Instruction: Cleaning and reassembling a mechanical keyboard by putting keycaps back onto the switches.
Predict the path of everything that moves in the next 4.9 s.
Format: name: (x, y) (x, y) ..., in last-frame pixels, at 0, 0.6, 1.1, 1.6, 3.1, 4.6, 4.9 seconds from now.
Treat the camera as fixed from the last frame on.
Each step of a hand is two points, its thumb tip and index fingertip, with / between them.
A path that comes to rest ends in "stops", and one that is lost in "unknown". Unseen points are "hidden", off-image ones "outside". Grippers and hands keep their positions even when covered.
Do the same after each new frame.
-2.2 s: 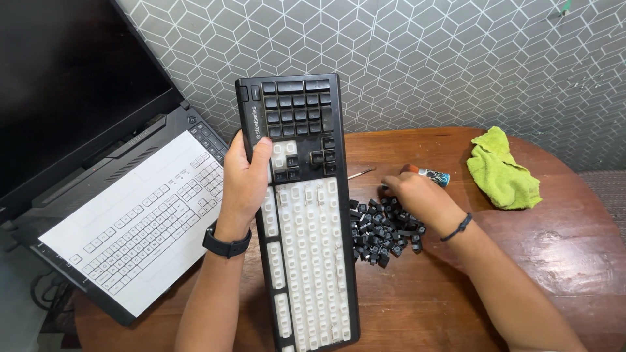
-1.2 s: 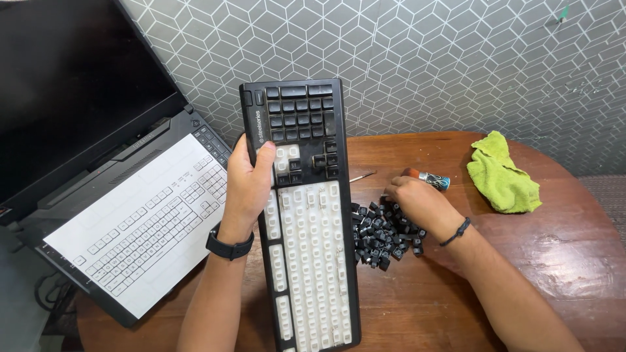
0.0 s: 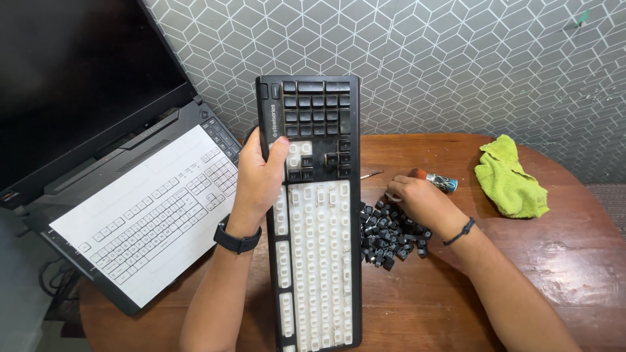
black keyboard with white switch plate: (313, 210) (279, 201) (264, 200) (265, 201) (333, 183) (370, 144) (373, 148)
white keycap puller: hidden (390, 195) (390, 195) (393, 193) (465, 133) (480, 126) (485, 130)
left hand: (284, 138)/(287, 138) (245, 132)/(255, 125) (227, 128)/(238, 117) (229, 128)/(238, 118) (387, 110)/(386, 120) (384, 107)/(384, 101) (320, 198)/(311, 196)
right hand: (394, 200)/(392, 194) (395, 196)/(394, 192) (396, 198)/(393, 192) (393, 196)/(394, 191) (467, 133)/(464, 135) (473, 126)/(470, 128) (480, 128)/(476, 130)

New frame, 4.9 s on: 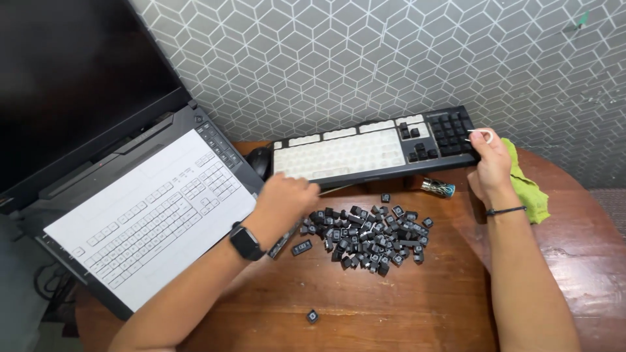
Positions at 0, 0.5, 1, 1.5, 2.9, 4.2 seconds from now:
white keycap puller: (482, 134) (478, 139) (474, 146) (472, 146) (430, 177) (520, 124)
thin long-handled paintbrush: (337, 188) (342, 186) (362, 211) hidden (366, 204) (366, 204)
left hand: (317, 199)/(308, 197) (327, 212)/(330, 189) (341, 234)/(349, 221) (409, 214)/(415, 192) (330, 324)/(301, 261) (418, 152)/(420, 131)
right hand: (477, 133)/(473, 134) (472, 137)/(468, 139) (469, 143)/(462, 143) (468, 144)/(463, 146) (428, 177)/(434, 179) (516, 118)/(513, 121)

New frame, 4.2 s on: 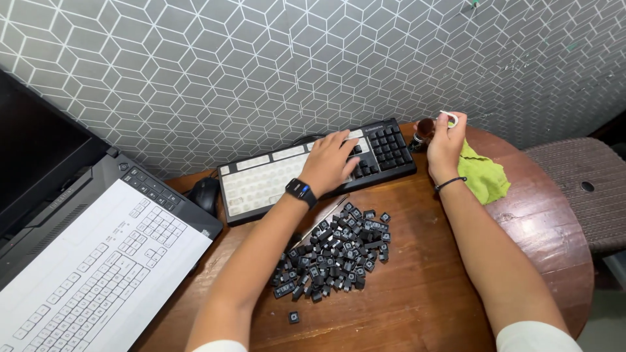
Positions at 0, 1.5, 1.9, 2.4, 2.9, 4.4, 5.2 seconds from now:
white keycap puller: (450, 118) (355, 142) (352, 143) (353, 146) hidden (360, 142) (347, 143)
left hand: (359, 163)/(357, 142) (354, 161)/(352, 145) (354, 160)/(349, 147) (352, 158)/(349, 148) (346, 154)/(345, 149) (347, 175)/(340, 169) (336, 142)/(327, 136)
right hand: (445, 112)/(444, 116) (346, 146)/(355, 148) (354, 141)/(362, 148) (356, 144)/(362, 150) (356, 144)/(362, 152) (352, 142)/(362, 144) (344, 144)/(349, 144)

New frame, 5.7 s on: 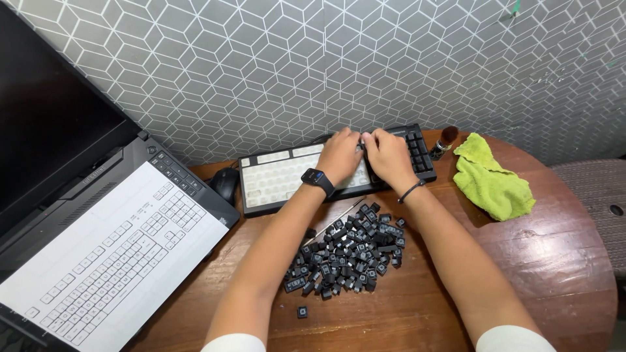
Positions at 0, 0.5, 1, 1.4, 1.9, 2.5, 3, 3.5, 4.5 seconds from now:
white keycap puller: (366, 141) (368, 140) (369, 143) (371, 142) (364, 144) (367, 147) (365, 142) (361, 156) (389, 146)
small black keycap: hidden hidden hidden hidden (360, 147) (361, 149) (360, 148) (348, 156) hidden
left hand: (358, 153)/(356, 142) (363, 148)/(359, 145) (361, 151)/(360, 147) (362, 154)/(360, 148) (364, 154)/(360, 151) (366, 153)/(361, 148) (363, 151)/(358, 141) (363, 163)/(356, 158) (372, 171)/(367, 170)
right hand: (365, 134)/(370, 142) (367, 137)/(373, 145) (366, 138)/(373, 146) (367, 137)/(374, 145) (367, 138)/(371, 151) (373, 137)/(374, 145) (374, 139)/(369, 148) (358, 157)/(368, 157) (383, 139)/(388, 150)

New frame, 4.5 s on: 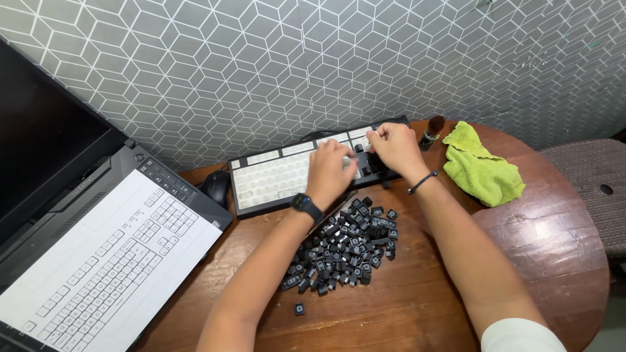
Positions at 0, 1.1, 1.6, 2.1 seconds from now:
white keycap puller: (375, 140) (361, 144) stops
left hand: (359, 165)/(354, 164) (354, 153)/(353, 147) stops
right hand: (368, 132)/(374, 143) (356, 142)/(366, 147) (360, 141)/(368, 146) (363, 142)/(372, 142)

